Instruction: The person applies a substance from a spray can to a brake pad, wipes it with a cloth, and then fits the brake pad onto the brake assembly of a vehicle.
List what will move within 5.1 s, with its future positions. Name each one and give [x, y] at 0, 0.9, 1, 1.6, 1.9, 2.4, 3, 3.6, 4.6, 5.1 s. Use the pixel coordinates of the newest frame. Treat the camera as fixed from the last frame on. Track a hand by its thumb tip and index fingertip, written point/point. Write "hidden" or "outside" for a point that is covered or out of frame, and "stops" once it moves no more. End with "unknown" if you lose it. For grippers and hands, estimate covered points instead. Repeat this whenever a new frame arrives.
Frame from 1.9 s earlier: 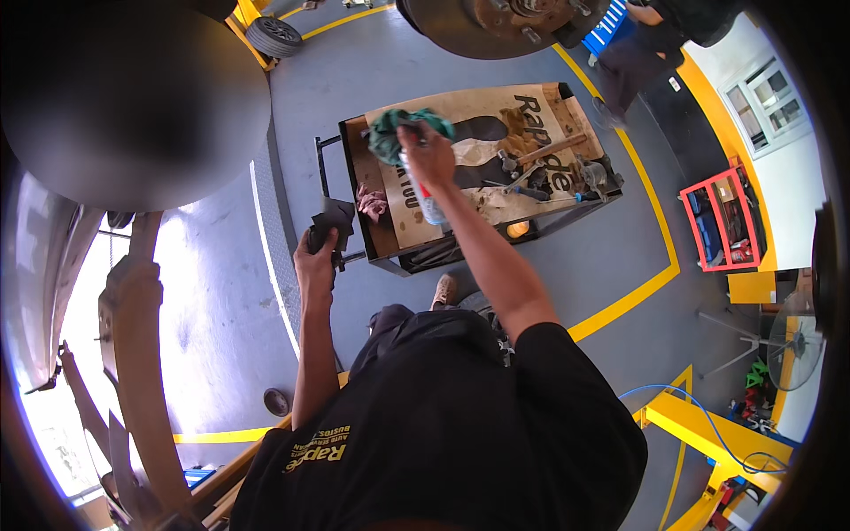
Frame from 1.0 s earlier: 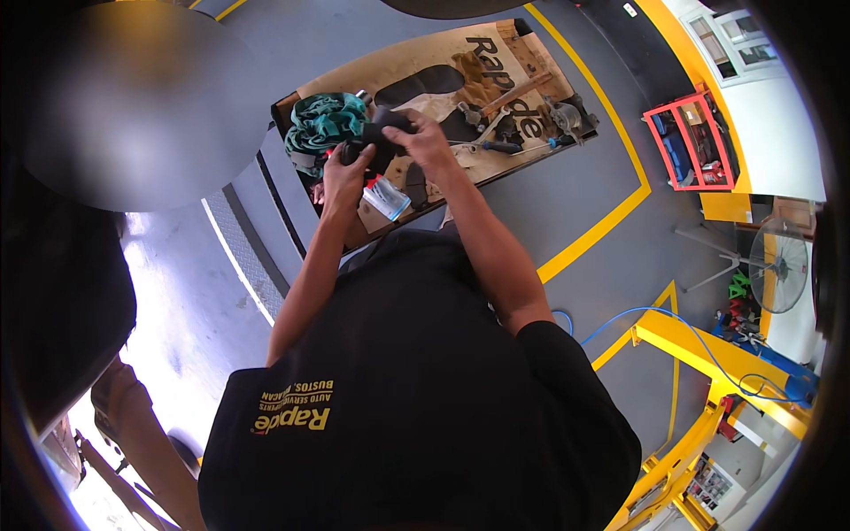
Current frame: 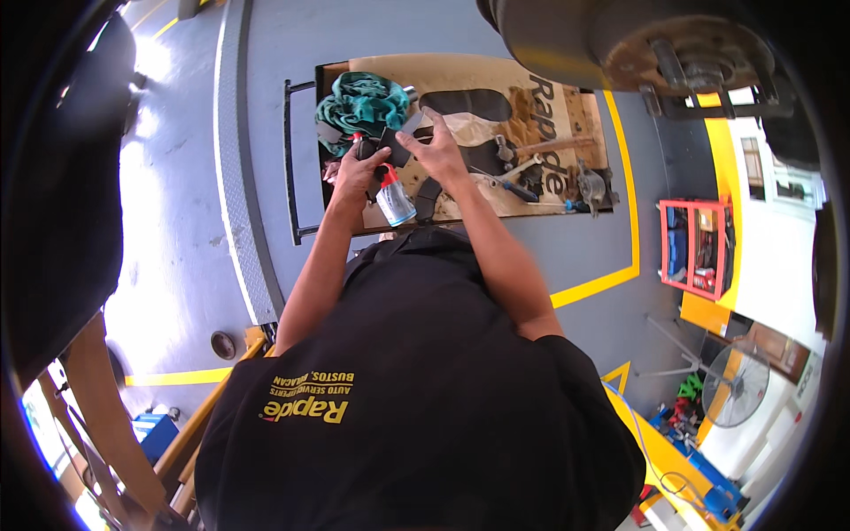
white and red spray can: [388, 190] [384, 179] [385, 180] [371, 181] [389, 174] stops
dark grey brake pad: [368, 150] [332, 213] [334, 213] [345, 239] [408, 204] [464, 181] [478, 174] [481, 170] [482, 174] [477, 164]
black sandpaper sheet: [394, 146] [359, 199] [360, 199] [355, 203] stops
small grey sandpaper piece: [416, 123] hidden hidden hidden [416, 156] [492, 153] [496, 153] [492, 145] [493, 146] [493, 167]
left hand: [390, 150]/[387, 143] [346, 206]/[344, 206] [348, 208]/[345, 208] [355, 222]/[354, 224] [402, 180]/[404, 176] [448, 164]/[469, 161] [458, 159]/[481, 154] [468, 147]/[485, 141] stops
right hand: [402, 134]/[426, 111] [372, 193]/[362, 151] [376, 194]/[365, 148] [370, 198]/[377, 152] [409, 164]/[396, 154] [490, 164]/[484, 155] [484, 163]/[489, 153] [484, 148]/[491, 145] [484, 152]/[493, 151] [485, 164]/[493, 162]

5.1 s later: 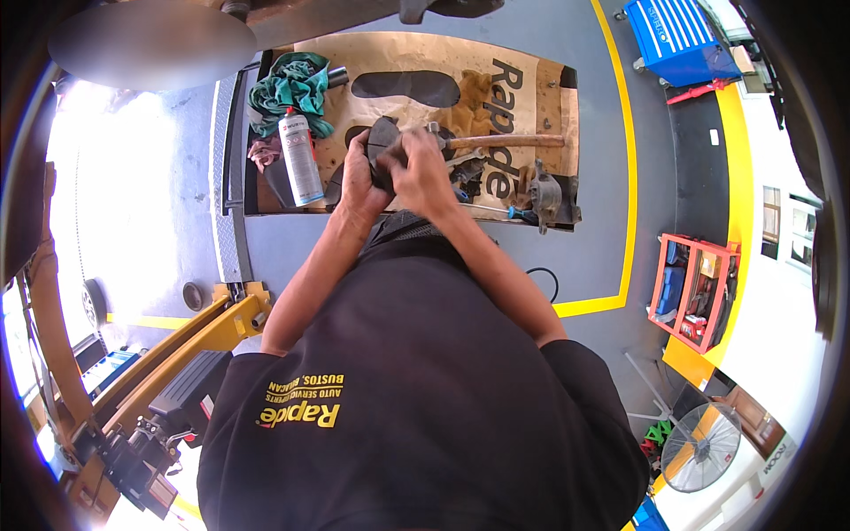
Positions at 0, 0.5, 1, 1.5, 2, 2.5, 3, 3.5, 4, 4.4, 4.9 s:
dark grey brake pad: [382, 150] [384, 150] [389, 153] [387, 163] [390, 160] [386, 155] [390, 168] [368, 158] [360, 159] [360, 157] [368, 161]
small grey sandpaper piece: [396, 154] [405, 123] [399, 137] [395, 148] [412, 130] [391, 159] [400, 139] [372, 139] [366, 141] [355, 161] [377, 128]
left hand: [372, 129]/[389, 124] [371, 125]/[388, 117] [379, 128]/[399, 124] [379, 139]/[398, 134] [374, 139]/[395, 132] [375, 138]/[398, 134] [373, 141]/[392, 135] [354, 138]/[373, 134] [346, 137]/[367, 134] [346, 142]/[366, 139] [353, 137]/[371, 132]
right hand: [385, 151]/[398, 149] [392, 132]/[404, 132] [391, 132]/[402, 133] [387, 144]/[399, 144] [396, 134]/[404, 129] [380, 154]/[393, 147] [390, 142]/[400, 133] [371, 186]/[378, 143] [390, 197]/[369, 150] [390, 203]/[362, 156] [398, 173]/[378, 132]

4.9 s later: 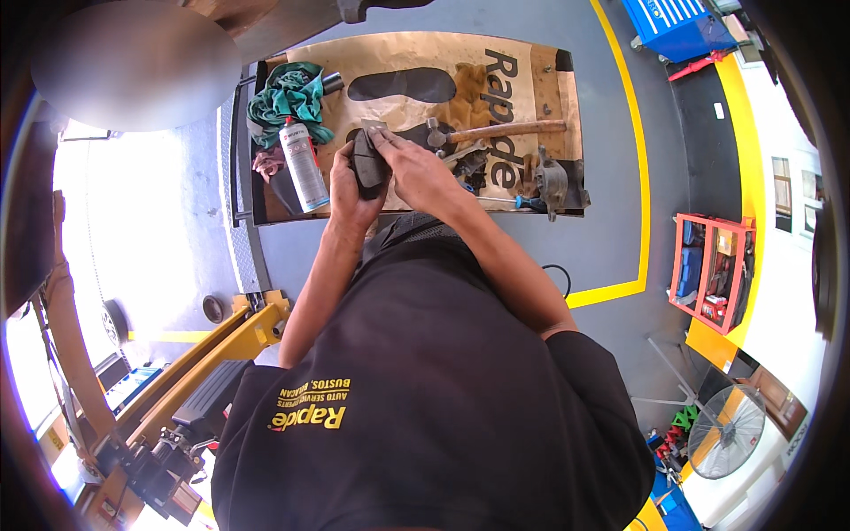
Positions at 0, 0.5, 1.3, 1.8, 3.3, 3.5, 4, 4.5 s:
small grey sandpaper piece: [375, 129] [391, 121] [380, 169] [382, 139] [375, 150] [374, 166] [376, 141] [378, 167]
right hand: [399, 172]/[376, 133] [405, 150]/[393, 128] [394, 184]/[380, 155] [387, 171]/[384, 147] [388, 178]/[375, 151] [386, 188]/[373, 162] [388, 170]/[375, 142] [391, 189]/[376, 161]

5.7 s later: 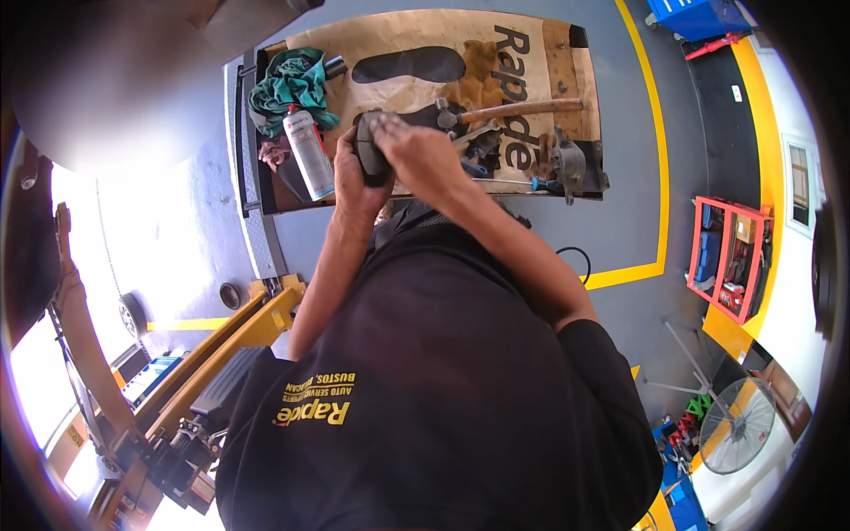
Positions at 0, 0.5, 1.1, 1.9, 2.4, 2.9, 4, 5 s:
small grey sandpaper piece: [375, 121] [373, 155] [372, 166] [376, 120] [373, 153] [388, 111] [375, 148] [376, 164]
right hand: [392, 155]/[378, 130] [389, 173]/[371, 149] [389, 179]/[373, 154] [395, 152]/[376, 128] [394, 169]/[370, 142] [403, 151]/[388, 124] [396, 168]/[376, 141] [394, 179]/[377, 152]

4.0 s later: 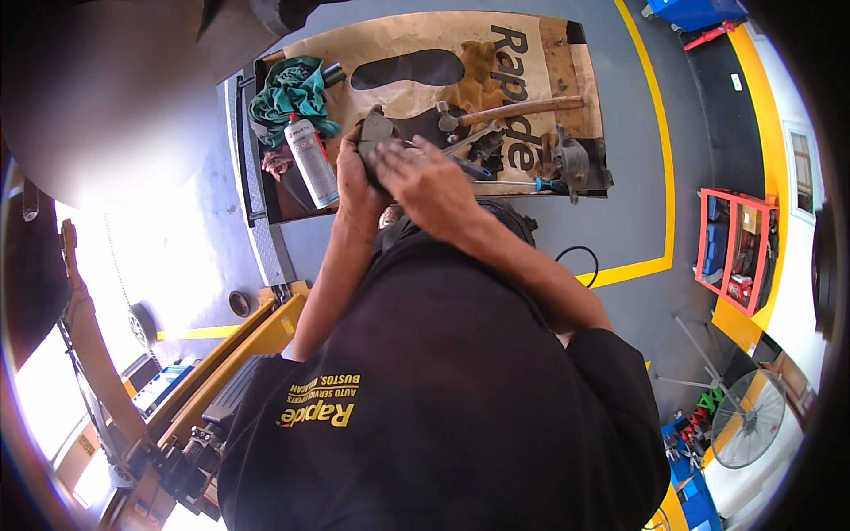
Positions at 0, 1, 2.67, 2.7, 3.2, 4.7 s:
small grey sandpaper piece: [379, 154] [380, 170] [386, 137] [385, 143] [395, 143] [388, 176]
left hand: [362, 125]/[379, 117] [357, 131]/[376, 122] [343, 126]/[362, 120] [340, 129]/[359, 122] [343, 122]/[357, 113] [356, 119]/[381, 119]
right hand: [400, 173]/[380, 147] [399, 184]/[381, 158] [398, 170]/[385, 143] [396, 174]/[384, 146] [409, 170]/[401, 140] [386, 166]/[390, 153]

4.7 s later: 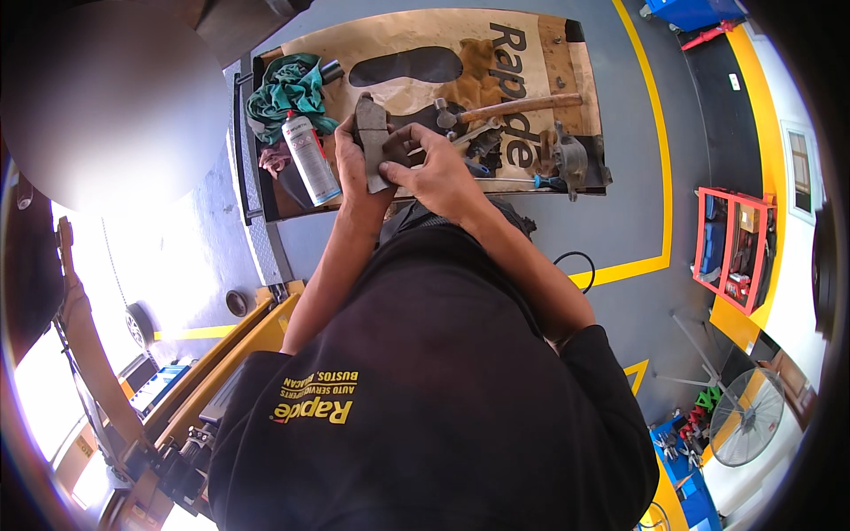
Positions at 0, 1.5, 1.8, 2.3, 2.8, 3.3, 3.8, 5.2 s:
dark grey brake pad: [372, 134] [381, 135] [383, 141] [394, 146] [401, 145] [415, 152] [410, 146] [407, 157]
small grey sandpaper piece: [385, 173] [383, 150] [395, 152] [409, 123] [396, 150] [422, 118] [412, 131] [417, 121]
left hand: [353, 117]/[378, 116] [365, 124]/[384, 110] [366, 123]/[385, 117] [375, 125]/[396, 112] [389, 127]/[409, 123] [394, 128]/[414, 120] [398, 124]/[418, 116] [388, 131]/[410, 124]
right hand: [384, 163]/[387, 150] [390, 145]/[402, 141] [393, 149]/[404, 145] [398, 126]/[410, 127] [398, 146]/[410, 143] [410, 125]/[424, 129] [408, 136]/[421, 137] [404, 135]/[421, 132]

